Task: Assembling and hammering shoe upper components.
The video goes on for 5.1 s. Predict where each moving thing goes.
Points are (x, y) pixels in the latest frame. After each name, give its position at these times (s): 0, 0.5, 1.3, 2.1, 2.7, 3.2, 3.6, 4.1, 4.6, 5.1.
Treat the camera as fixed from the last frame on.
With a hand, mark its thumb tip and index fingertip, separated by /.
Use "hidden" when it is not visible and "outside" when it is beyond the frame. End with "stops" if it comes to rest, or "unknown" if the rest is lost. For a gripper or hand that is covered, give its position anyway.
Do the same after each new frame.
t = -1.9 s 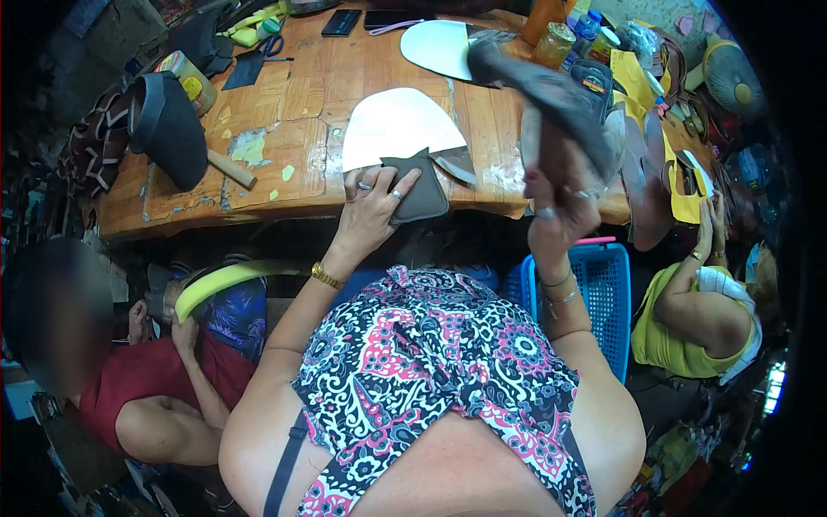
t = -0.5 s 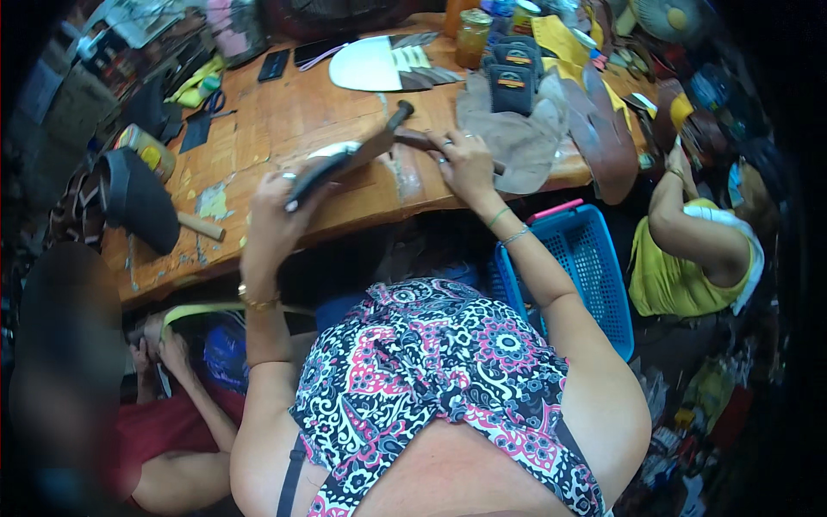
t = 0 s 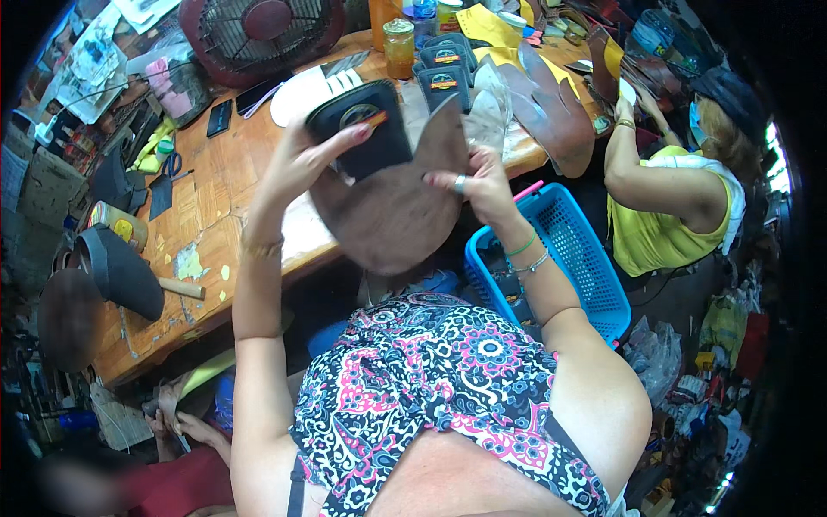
brown shoe upper with attached black tongue: (385, 181) (461, 131) (465, 125) (463, 144) (476, 135) (497, 189) (542, 241) (604, 333) (576, 414) (522, 418)
stack of brown uppers with black tongues: (468, 93) (468, 93) (466, 105) (471, 110) (470, 81) (515, 100) (578, 157) (640, 301) (590, 412) (536, 419)
left hand: (364, 132)/(362, 101) (461, 190)/(437, 105) (447, 147)/(406, 78) (433, 123)/(398, 100) (439, 114)/(424, 96) (466, 141)/(465, 117) (508, 184)/(514, 151) (542, 281)/(567, 235) (479, 264)/(497, 245) (464, 262)/(483, 254)
right hand: (428, 186)/(428, 150) (477, 114)/(499, 107) (511, 109)/(526, 108) (493, 129)/(500, 122) (511, 121)/(530, 95) (517, 214)/(552, 172) (561, 256)/(582, 246) (637, 354)/(652, 344) (589, 423)/(593, 430) (532, 430)/(531, 436)

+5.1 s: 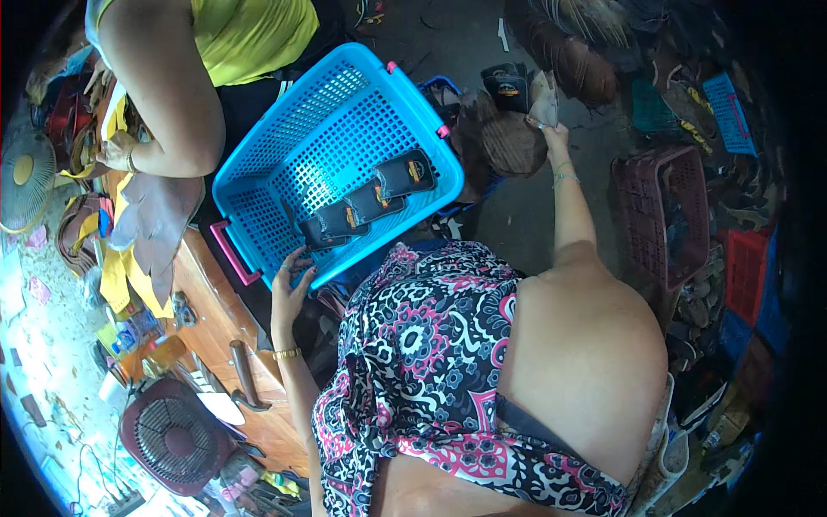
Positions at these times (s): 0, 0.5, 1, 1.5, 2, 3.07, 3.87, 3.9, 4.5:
stack of brown uppers with black tongues: (514, 120) (460, 133) (463, 129) (479, 148) (484, 147) (485, 147) hidden hidden hidden
black shoe tongue with logo: (403, 174) (403, 174) (403, 174) (403, 174) (403, 174) (403, 174) (395, 189) (398, 183) (270, 273)
left hand: (313, 270)/(304, 247) (312, 278)/(305, 259) (314, 278)/(309, 259) (310, 282)/(306, 267) (309, 282)/(306, 269) (308, 282)/(304, 269) (294, 332)/(276, 313) (293, 337)/(276, 318) (273, 364)/(243, 350)
right hand: (530, 119)/(540, 116) (471, 135)/(467, 124) (474, 147)/(482, 138) (498, 159)/(494, 160) (478, 169)/(477, 171) (469, 189)/(472, 191) (395, 174)/(374, 155) (403, 178)/(380, 158) (286, 247)/(264, 234)

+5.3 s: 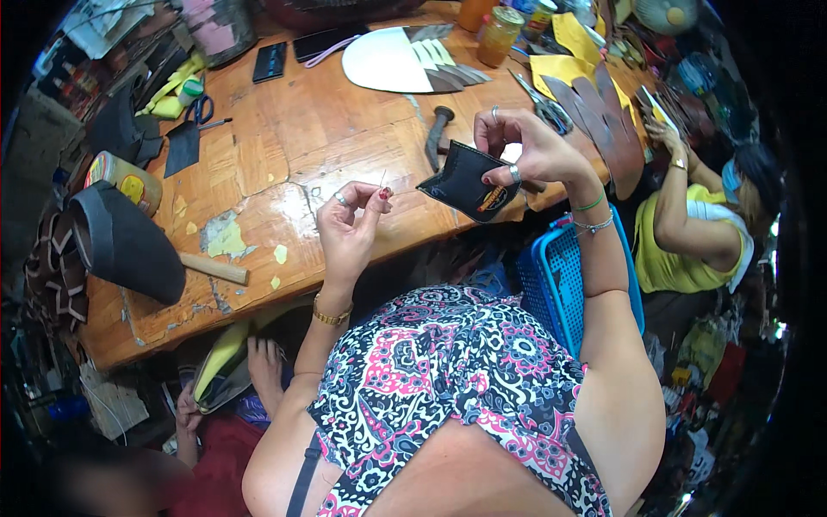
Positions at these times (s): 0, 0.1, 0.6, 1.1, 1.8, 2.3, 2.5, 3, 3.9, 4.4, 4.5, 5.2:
black shoe tongue with logo: (470, 181) (470, 183) (453, 237) (378, 160) (370, 152) (348, 151) (333, 159) (313, 157) (396, 124) (341, 128) (354, 116) (375, 155)
large dark-handled scissors: (544, 106) (544, 106) (544, 106) (564, 122) (501, 229) (550, 172) (555, 156) (556, 175) stops
brown leather vamp with white lining: (388, 61) (388, 61) (388, 61) (388, 61) (388, 61) (388, 61) (388, 61) (406, 63) (440, 219) (449, 194) (455, 195) (425, 265)
left hand: (383, 192)/(385, 196) (376, 195)/(378, 199) (453, 246)/(440, 172) (391, 178)/(385, 157) (396, 174)/(385, 147) (370, 168)/(359, 143) (340, 172)/(288, 138) (325, 171)/(332, 155) (430, 184)/(424, 157) (401, 168)/(408, 153) (341, 163)/(370, 151) (383, 198)/(401, 181)
right hand: (487, 182)/(489, 153) (489, 183)/(484, 152) (465, 191)/(458, 173) (573, 135)/(574, 112) (524, 233)/(514, 194) (553, 170)/(551, 147) (556, 153)/(558, 139) (446, 98)/(456, 87) (450, 169)/(424, 138) (506, 176)/(504, 144) (521, 178)/(527, 158) (430, 225)/(434, 200)

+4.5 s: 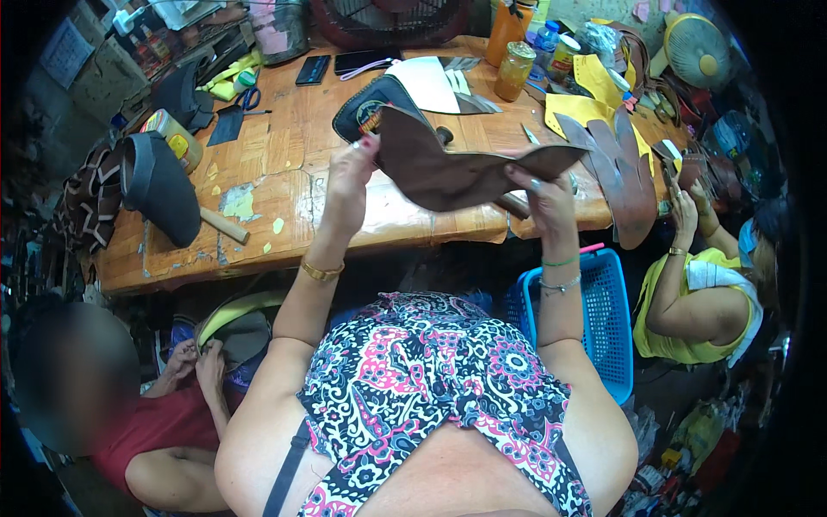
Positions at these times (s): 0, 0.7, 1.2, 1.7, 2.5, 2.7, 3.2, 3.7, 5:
black shoe tongue with logo: (372, 111) (386, 149) (384, 159) (382, 158) stops
brown leather vamp with white lining: (450, 168) (413, 234) (418, 233) (423, 226) (426, 220) (427, 219) (428, 222) (431, 222) (451, 223)
left hand: (357, 145)/(382, 140) (389, 182)/(407, 170) (386, 215)/(407, 183) (389, 223)/(406, 180) (395, 217)/(404, 177) (395, 214)/(405, 177) (399, 216)/(406, 175) (397, 216)/(406, 178) (400, 205)/(399, 187)
right hand: (513, 174)/(518, 156) (429, 208)/(434, 186) (423, 206)/(436, 180) (419, 203)/(432, 181) (418, 200)/(428, 180) (421, 198)/(429, 179) (428, 194)/(428, 183) (426, 190)/(425, 181) (439, 197)/(442, 176)

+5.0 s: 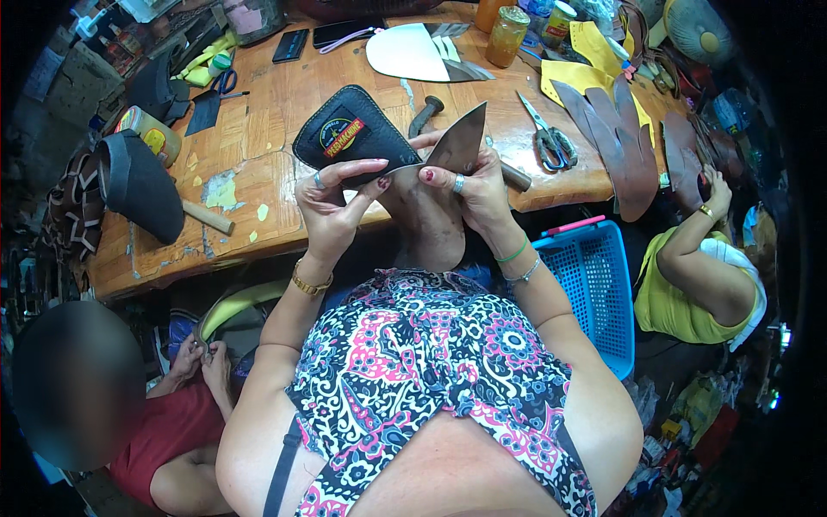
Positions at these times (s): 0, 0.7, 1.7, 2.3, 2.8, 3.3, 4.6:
hammer with wooden handle: (426, 115) (426, 115) (426, 115) (454, 143) (422, 172) (412, 172) (414, 163)
black shoe tongue with logo: (351, 137) (365, 139) (376, 225) (379, 219) stops
brown leather vamp with white lining: (426, 207) (415, 210) (360, 161) (359, 165) stops
left hand: (380, 183)/(378, 164) (377, 189)/(272, 99) (383, 260)/(373, 192) (392, 249)/(380, 191) (377, 234)/(384, 194) (380, 238)/(386, 195) (374, 237)/(376, 203)
right hand: (421, 173)/(425, 149) (426, 170)/(433, 82) (422, 217)/(386, 190) (477, 166)/(469, 137) (442, 203)/(436, 167) (436, 210)/(427, 172) (434, 206)/(421, 167)

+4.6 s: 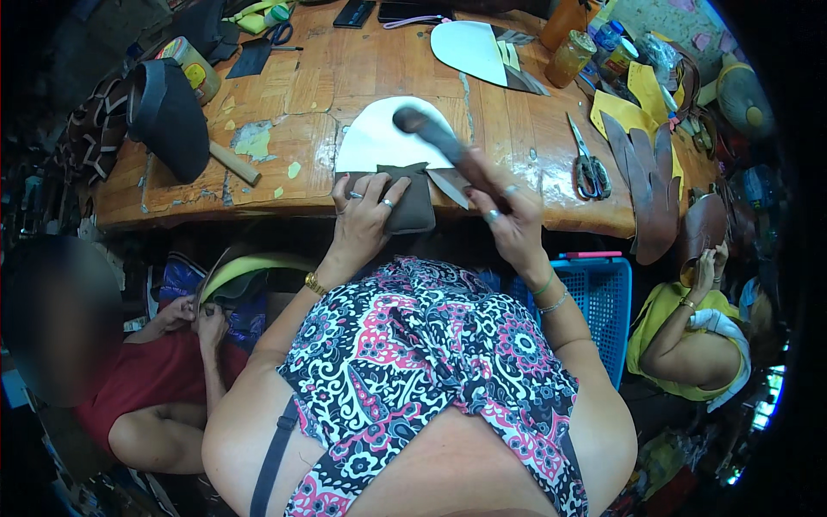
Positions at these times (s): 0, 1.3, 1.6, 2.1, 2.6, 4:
hammer with wooden handle: (452, 150) (418, 173) (418, 167) (548, 147) (532, 144) (532, 144)
black shoe tongue with logo: (410, 203) (412, 211) (414, 207) (369, 47) (277, 13) (338, 31)
brown leather vamp with white lining: (398, 145) (402, 145) (403, 141) (427, 81) (270, 58) (332, 71)
black shoe tongue with logo: hidden hidden hidden hidden (510, 278) (345, 124)
brown leather vamp with white lining: (470, 52) (470, 52) (470, 52) (470, 52) (470, 52) (423, 39)
left hand: (396, 215)/(406, 181) (396, 218)/(409, 183) (400, 215)/(410, 183) (375, 63)/(363, 15) (270, 20)/(275, 0) (375, 141)/(361, 124)
right hand: (468, 193)/(465, 151) (443, 198)/(433, 161) (439, 195)/(432, 161) (551, 170)/(561, 151) (569, 270)/(575, 262) (457, 74)/(478, 55)

